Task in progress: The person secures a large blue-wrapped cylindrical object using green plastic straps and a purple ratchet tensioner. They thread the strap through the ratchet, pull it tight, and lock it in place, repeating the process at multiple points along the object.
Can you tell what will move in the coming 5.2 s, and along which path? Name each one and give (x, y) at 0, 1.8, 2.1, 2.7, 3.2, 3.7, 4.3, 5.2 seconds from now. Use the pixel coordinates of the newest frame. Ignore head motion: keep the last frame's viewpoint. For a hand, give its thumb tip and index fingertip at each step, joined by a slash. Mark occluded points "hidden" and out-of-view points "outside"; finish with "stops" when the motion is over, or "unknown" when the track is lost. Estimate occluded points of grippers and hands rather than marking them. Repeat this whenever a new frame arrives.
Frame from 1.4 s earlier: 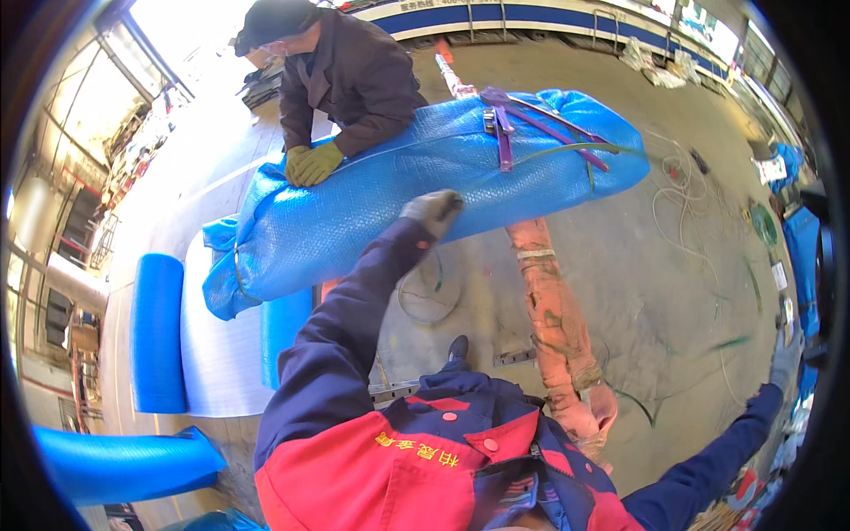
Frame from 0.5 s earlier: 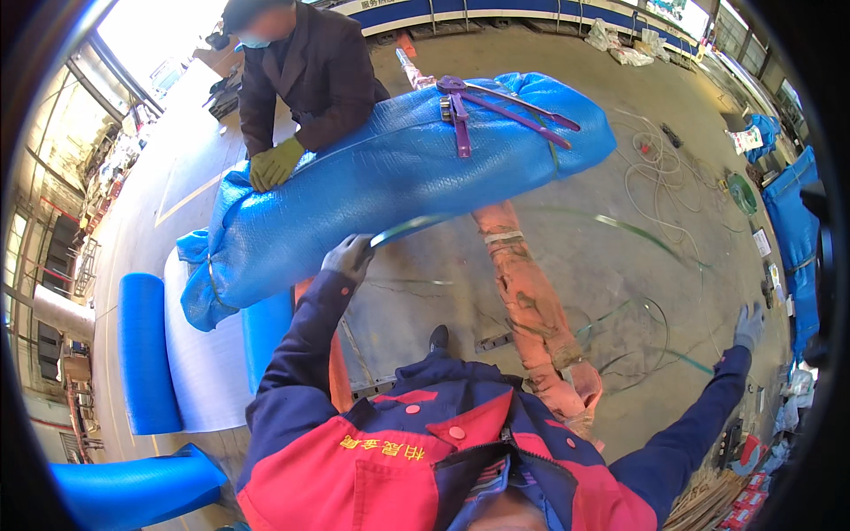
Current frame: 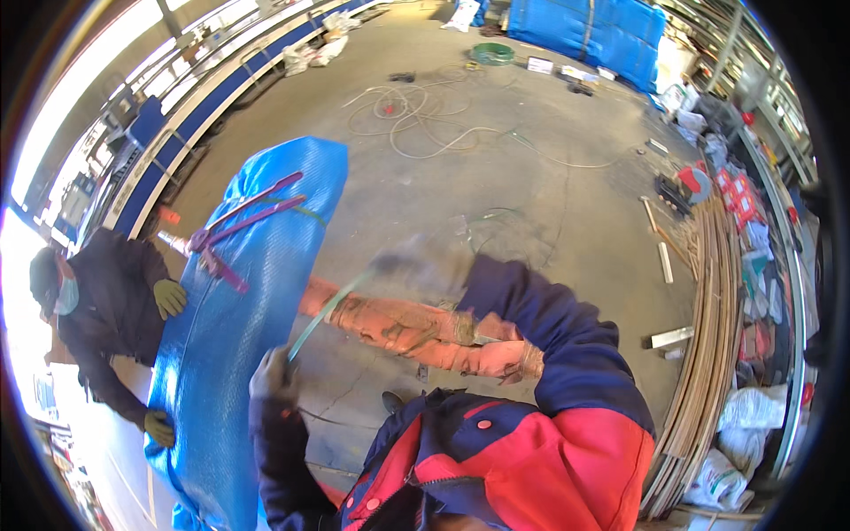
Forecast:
green plastic strap: (328, 309) (215, 333) (289, 265) hidden hidden (302, 260) (226, 300) (242, 282)
left hand: (293, 364)/(291, 352) (119, 350)/(109, 339) (141, 364)/(117, 360) (342, 470)/(344, 468) (337, 442)/(341, 455) (323, 402)/(327, 405) (312, 391)/(311, 408) (311, 383)/(315, 385)
right hand: (395, 272)/(379, 264) (485, 272)/(487, 276) (449, 317)/(450, 311) (262, 289)/(245, 267) (271, 243)/(279, 210) (244, 210)/(250, 203) (236, 319)/(232, 305) (235, 321)/(231, 310)

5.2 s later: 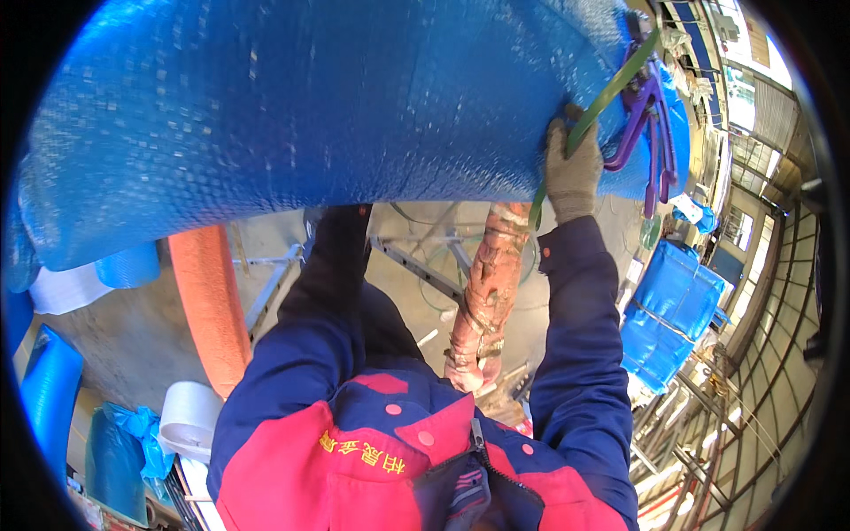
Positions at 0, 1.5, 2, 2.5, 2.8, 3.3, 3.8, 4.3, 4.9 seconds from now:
green plastic strap: (591, 115) (454, 130) (590, 75) (564, 43) (410, 32) (421, 11) (444, 14) (453, 20) (442, 29)
purple ratchet tensioner: (635, 119) (635, 119) (635, 119) (635, 119) (635, 119) (636, 100) (694, 196) (512, 150) (518, 138)
left hand: (374, 159)/(363, 154) (440, 185)/(437, 190) (516, 168)/(510, 152) (487, 120)/(489, 94) (404, 94)/(401, 67) (408, 91)/(407, 61) (438, 101)/(427, 67) (419, 95)/(420, 57) (408, 106)/(415, 66)
right hand: (557, 125)/(572, 113) (520, 155)/(560, 108) (613, 115)/(620, 98) (641, 68)/(627, 35) (657, 92)/(647, 102) (625, 84)/(600, 82) (619, 223)/(613, 176) (486, 180)/(488, 144) (489, 179)/(490, 138)

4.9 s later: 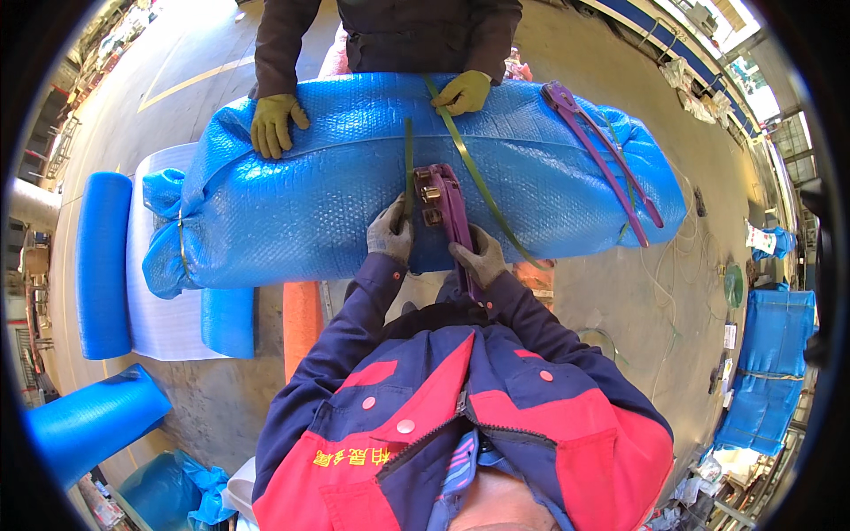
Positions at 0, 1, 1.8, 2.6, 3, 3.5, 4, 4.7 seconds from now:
green plastic strap: (409, 173) (409, 173) (408, 180) (401, 149) (404, 128) (455, 142) (454, 159) (408, 131)
purple ratchet tensioner: (449, 215) (449, 209) (450, 219) (427, 209) (425, 195) (428, 199) stops
left hand: (404, 218)/(403, 196) (408, 217)/(402, 196) (405, 225)/(402, 202) (409, 226)/(402, 201) (413, 206)/(398, 176) (414, 200)/(408, 175) (414, 202)/(410, 175) (406, 183)/(412, 182)
right hand: (453, 247)/(459, 226) (459, 238)/(462, 216) (459, 250)/(460, 229) (434, 238)/(439, 220) (423, 216)/(434, 206) (455, 191)/(460, 181) (459, 196)/(461, 194) (404, 286)/(404, 274)

